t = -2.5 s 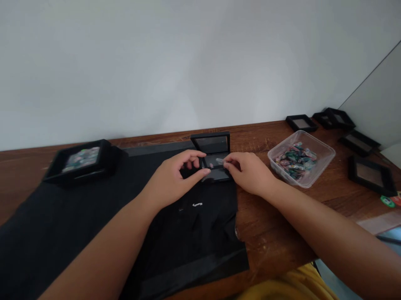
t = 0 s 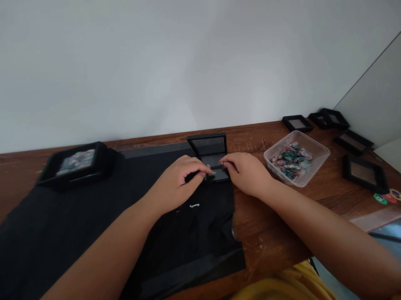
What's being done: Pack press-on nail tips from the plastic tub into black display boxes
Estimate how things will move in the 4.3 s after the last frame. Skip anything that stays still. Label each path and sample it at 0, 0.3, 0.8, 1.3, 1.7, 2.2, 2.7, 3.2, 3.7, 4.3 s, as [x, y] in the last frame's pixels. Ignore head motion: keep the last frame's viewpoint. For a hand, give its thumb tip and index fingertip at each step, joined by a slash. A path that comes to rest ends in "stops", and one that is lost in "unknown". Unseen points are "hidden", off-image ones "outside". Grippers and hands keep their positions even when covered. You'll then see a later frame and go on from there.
left hand: [205, 171]/[212, 176] [210, 177]/[214, 178] [210, 176]/[212, 175] [211, 178]/[213, 170] [207, 169]/[208, 165] [213, 171]/[211, 165] [205, 165]/[203, 164] [211, 175]/[210, 175] [206, 177]/[213, 172] [207, 175]/[212, 170]

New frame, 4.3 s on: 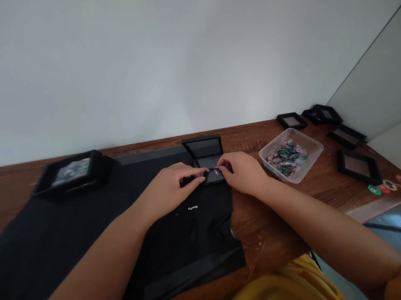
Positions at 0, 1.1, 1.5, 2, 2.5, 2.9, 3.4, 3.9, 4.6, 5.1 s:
strip of press-on nail tips: [212, 171] [208, 171] [207, 171] [207, 169] [203, 172] [206, 170] [210, 171] stops
left hand: [204, 176]/[209, 172] [202, 175]/[200, 171] [203, 176]/[207, 169] [205, 172]/[207, 162] [205, 172]/[213, 166] [197, 163]/[203, 163] [207, 174]/[204, 175] [202, 170]/[201, 172] [208, 171]/[207, 171] [212, 173]/[210, 172]
right hand: [222, 168]/[218, 170] [221, 168]/[218, 170] [220, 170]/[218, 172] [218, 170]/[215, 172] [208, 172]/[207, 174] [218, 168]/[211, 170] [224, 171]/[215, 174] [226, 172]/[219, 178] [225, 169]/[216, 172] [229, 158]/[220, 159]

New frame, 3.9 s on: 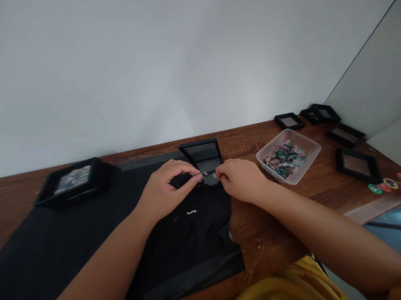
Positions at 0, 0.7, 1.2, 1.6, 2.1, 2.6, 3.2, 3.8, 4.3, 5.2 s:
left hand: [199, 174]/[199, 176] [206, 175]/[206, 174] [211, 176]/[208, 176] [208, 173]/[203, 180] [194, 166]/[196, 164] [188, 166]/[190, 166] [189, 169]/[188, 173] [197, 177]/[198, 176] [199, 176]/[200, 175] [201, 174]/[200, 174]
right hand: [224, 175]/[218, 181] [224, 172]/[215, 175] [227, 161]/[218, 162] [226, 162]/[216, 163] [224, 167]/[217, 166] [220, 170]/[218, 171] [225, 165]/[218, 167] [223, 171]/[217, 164] [223, 171]/[212, 166] [213, 176]/[208, 166]

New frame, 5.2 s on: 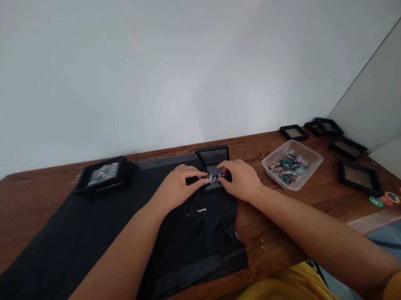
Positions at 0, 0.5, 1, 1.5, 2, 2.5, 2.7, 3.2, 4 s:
left hand: [210, 176]/[209, 177] [209, 177]/[209, 177] [211, 172]/[210, 172] [215, 176]/[213, 172] [216, 175]/[213, 173] [217, 174]/[216, 173] [216, 174]/[216, 172] [216, 173]/[213, 172] [208, 170]/[207, 167]

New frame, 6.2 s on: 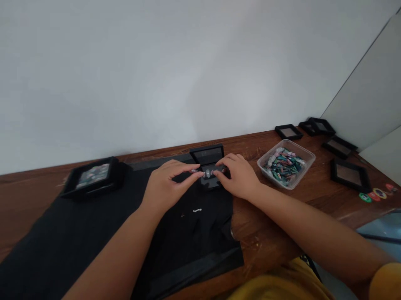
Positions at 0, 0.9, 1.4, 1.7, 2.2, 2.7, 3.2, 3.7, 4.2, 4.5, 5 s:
single press-on nail tip: hidden [203, 194] [203, 194] [204, 193] [206, 194] [203, 200] [202, 201] [206, 180] [209, 177] [210, 182] [205, 185]
left hand: [202, 169]/[201, 166] [205, 175]/[201, 175] [206, 197]/[203, 193] [206, 192]/[206, 193] [204, 196]/[204, 199] [204, 199]/[198, 204] [203, 201]/[194, 203] [204, 179]/[201, 184] [196, 172]/[197, 171] [185, 170]/[190, 169] [193, 172]/[196, 169]
right hand: [216, 172]/[216, 167] [215, 173]/[214, 171] [216, 172]/[215, 170] [215, 173]/[215, 172] [214, 175]/[214, 171] [214, 177]/[214, 173] [210, 172]/[220, 163] [202, 184]/[205, 180] [212, 176]/[209, 179] [213, 182]/[209, 184] [211, 184]/[205, 186]

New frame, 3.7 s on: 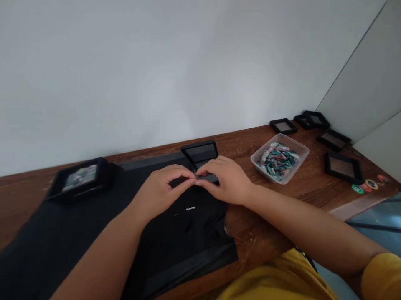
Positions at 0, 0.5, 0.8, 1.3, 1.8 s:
left hand: [196, 177]/[194, 182] [187, 170]/[189, 169] [176, 168]/[182, 168] [185, 170]/[188, 167] [183, 164]/[186, 159]
right hand: [194, 183]/[197, 178] [205, 174]/[202, 177] [206, 179]/[203, 182] [204, 182]/[199, 184] [202, 183]/[196, 184]

